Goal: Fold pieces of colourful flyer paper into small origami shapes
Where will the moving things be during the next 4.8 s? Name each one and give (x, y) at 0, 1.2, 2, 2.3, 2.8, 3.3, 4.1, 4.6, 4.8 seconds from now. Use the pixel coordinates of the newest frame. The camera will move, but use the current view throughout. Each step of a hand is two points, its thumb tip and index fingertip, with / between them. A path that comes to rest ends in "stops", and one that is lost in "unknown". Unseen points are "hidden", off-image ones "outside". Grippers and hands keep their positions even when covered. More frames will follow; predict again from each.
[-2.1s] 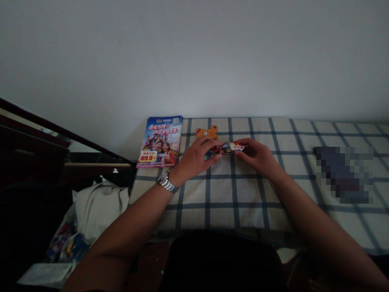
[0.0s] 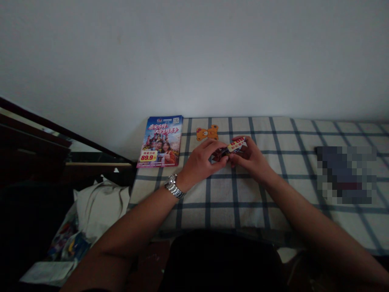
right hand: (229, 157)/(234, 143) (228, 158)/(231, 140) (228, 159)/(231, 136) (230, 153)/(236, 144) (228, 153)/(230, 160) (227, 154)/(231, 162) stops

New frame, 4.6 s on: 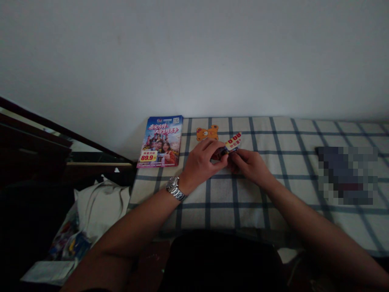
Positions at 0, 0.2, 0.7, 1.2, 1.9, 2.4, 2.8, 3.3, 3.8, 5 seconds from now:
left hand: (225, 155)/(226, 148) (224, 155)/(226, 148) (221, 153)/(223, 145) (222, 154)/(225, 143) (219, 149)/(219, 147) (217, 148)/(219, 146) (216, 148)/(219, 147) (220, 155)/(222, 155) (220, 154)/(222, 154) (215, 149)/(218, 136)
right hand: (230, 153)/(231, 165) (230, 153)/(231, 165) (228, 155)/(230, 163) (239, 145)/(240, 137) (237, 149)/(238, 146) (237, 149)/(239, 146) (236, 150)/(238, 146) (234, 154)/(230, 154) (232, 156)/(230, 156) (239, 149)/(238, 149)

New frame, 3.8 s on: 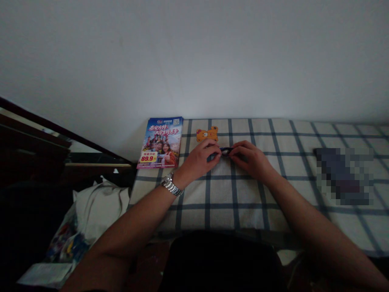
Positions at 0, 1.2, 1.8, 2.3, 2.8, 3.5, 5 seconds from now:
folded flyer origami boat: (225, 151) (224, 146) (235, 138) (268, 129) (276, 130) (276, 129) (277, 137)
left hand: (219, 155)/(221, 156) (215, 150)/(218, 137) (216, 153)/(216, 152) stops
right hand: (232, 157)/(229, 157) (239, 150)/(238, 150) (245, 142)/(245, 142) (277, 136)/(278, 136) (283, 135)/(284, 137) (288, 134)/(292, 129) (289, 127)/(287, 127)

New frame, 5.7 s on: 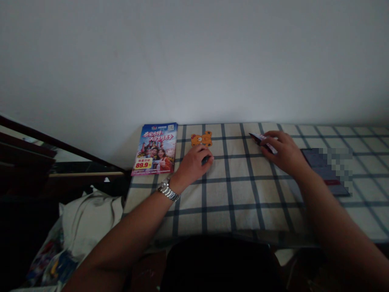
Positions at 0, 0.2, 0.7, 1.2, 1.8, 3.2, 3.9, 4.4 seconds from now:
folded flyer origami boat: (263, 144) (263, 143) (271, 133) stops
left hand: (212, 158)/(212, 159) (212, 157)/(213, 159) (213, 158)/(213, 159) (212, 158)/(213, 159) (212, 157)/(213, 159) (182, 162)/(187, 157) (166, 170)/(165, 155) (165, 174)/(166, 159)
right hand: (262, 149)/(260, 144) (262, 150)/(260, 142) (271, 139)/(270, 130) (273, 136)/(272, 128) (244, 147)/(248, 149) (234, 152)/(238, 155) stops

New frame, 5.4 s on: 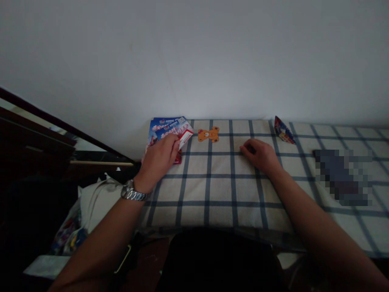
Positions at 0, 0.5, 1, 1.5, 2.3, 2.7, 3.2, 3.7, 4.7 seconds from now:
colourful flyer sheet: (174, 140) (218, 142) (220, 145) (219, 146) (219, 144) (219, 145) (219, 147) (218, 149) (220, 151)
left hand: (179, 144)/(178, 144) (226, 156)/(227, 154) (229, 170)/(232, 158) (225, 174)/(228, 158) (222, 158)/(221, 157) (222, 158)/(223, 156) (223, 163)/(223, 156) (220, 155)/(220, 152) (220, 154)/(220, 152)
right hand: (242, 148)/(246, 152) (248, 141)/(249, 144) (238, 150)/(234, 138) (236, 153)/(231, 145) (239, 152)/(232, 148) (234, 160)/(229, 154) (234, 159)/(231, 156) (236, 155)/(235, 154) (233, 152)/(233, 151)

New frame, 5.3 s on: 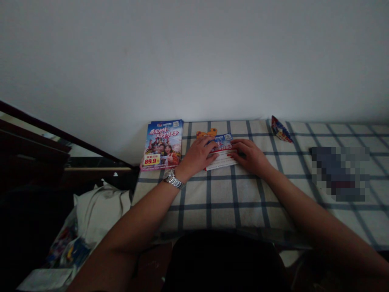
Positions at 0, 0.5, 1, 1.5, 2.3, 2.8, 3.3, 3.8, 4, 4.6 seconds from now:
left hand: (217, 155)/(218, 148) (216, 153)/(217, 147) (215, 148)/(215, 147) (215, 153)/(216, 140) (217, 155)/(220, 147) (217, 149)/(218, 146) (218, 156)/(219, 146) (217, 156)/(222, 145) (218, 155)/(222, 147) (219, 156)/(222, 149)
right hand: (232, 155)/(231, 152) (229, 148)/(230, 148) (228, 146)/(229, 146) (229, 146)/(228, 146) (229, 147)/(232, 150) (229, 148)/(228, 146) (229, 147)/(229, 146) (230, 147)/(231, 147) (229, 147)/(229, 143) (230, 148)/(228, 144)

